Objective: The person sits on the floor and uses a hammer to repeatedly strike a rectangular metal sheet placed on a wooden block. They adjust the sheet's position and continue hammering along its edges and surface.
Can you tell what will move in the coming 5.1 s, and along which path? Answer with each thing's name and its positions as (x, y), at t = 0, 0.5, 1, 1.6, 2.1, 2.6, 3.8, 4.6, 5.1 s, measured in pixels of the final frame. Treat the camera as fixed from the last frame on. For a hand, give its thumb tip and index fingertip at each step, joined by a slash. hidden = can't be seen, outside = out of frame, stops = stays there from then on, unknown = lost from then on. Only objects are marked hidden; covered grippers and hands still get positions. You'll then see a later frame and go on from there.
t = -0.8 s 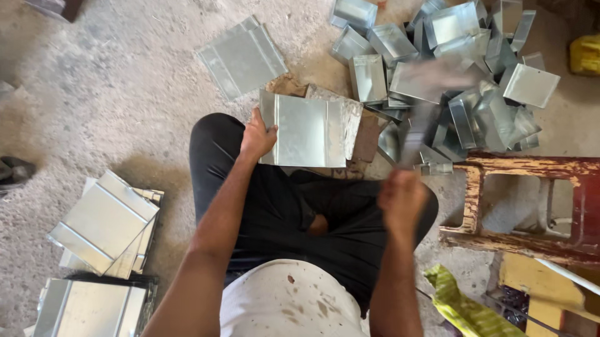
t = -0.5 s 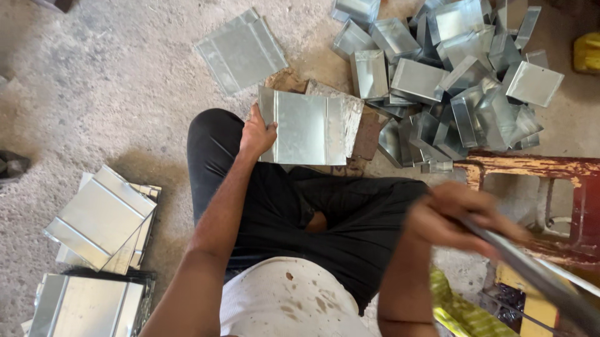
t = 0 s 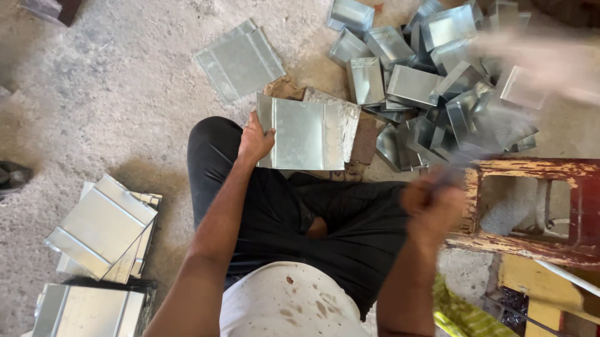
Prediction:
metal hammer: (492, 136) (344, 147) (443, 192) (542, 227) (436, 116) (356, 135) (461, 168) (405, 146) (361, 145)
creased rectangular metal sheet: (301, 134) (300, 140) (301, 136) (301, 135) (303, 135) (299, 137) (299, 134) (298, 126) (299, 122)
left hand: (273, 132)/(251, 113) (272, 131)/(249, 110) (274, 132)/(252, 111) (274, 133)/(250, 112) (275, 132)/(252, 112) (274, 132)/(251, 111) (273, 131)/(250, 113) (273, 118)/(254, 98) (273, 117)/(257, 99)
right hand: (457, 194)/(430, 186) (350, 169)/(343, 179) (393, 176)/(382, 168) (480, 215)/(462, 184) (423, 161)/(404, 167) (342, 159)/(342, 168) (412, 173)/(393, 166) (411, 154)/(389, 160) (359, 146)/(348, 163)

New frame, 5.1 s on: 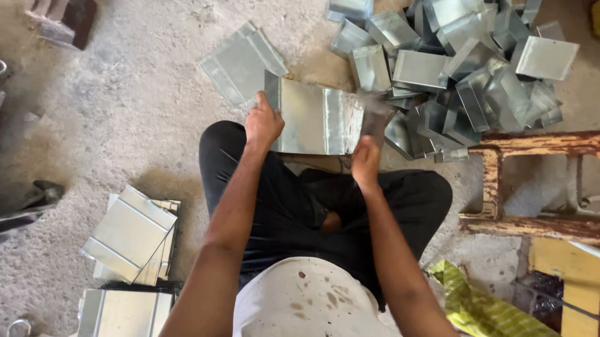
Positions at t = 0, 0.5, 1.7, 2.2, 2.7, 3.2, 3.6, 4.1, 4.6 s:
metal hammer: (368, 134) (361, 154) (358, 165) (358, 162) (365, 169) (367, 159) (356, 168) (483, 187) (453, 131)
creased rectangular metal sheet: (305, 116) (298, 113) (312, 108) (301, 117) (311, 120) (317, 129) (316, 134) stops
left hand: (279, 114)/(261, 98) (275, 104)/(256, 88) (327, 158)/(335, 138) (324, 141)/(333, 122) (341, 124)/(339, 100) (340, 128)/(341, 104) (332, 122)/(334, 100) (330, 126)/(330, 103) (327, 124)/(325, 101)
right hand: (366, 135)/(357, 154) (363, 157)/(358, 175) (366, 163)/(351, 176) (362, 157)/(352, 172) (363, 168)/(359, 169) (366, 161)/(362, 163) (353, 166)/(347, 178) (462, 195)/(449, 168) (455, 145)/(423, 145)

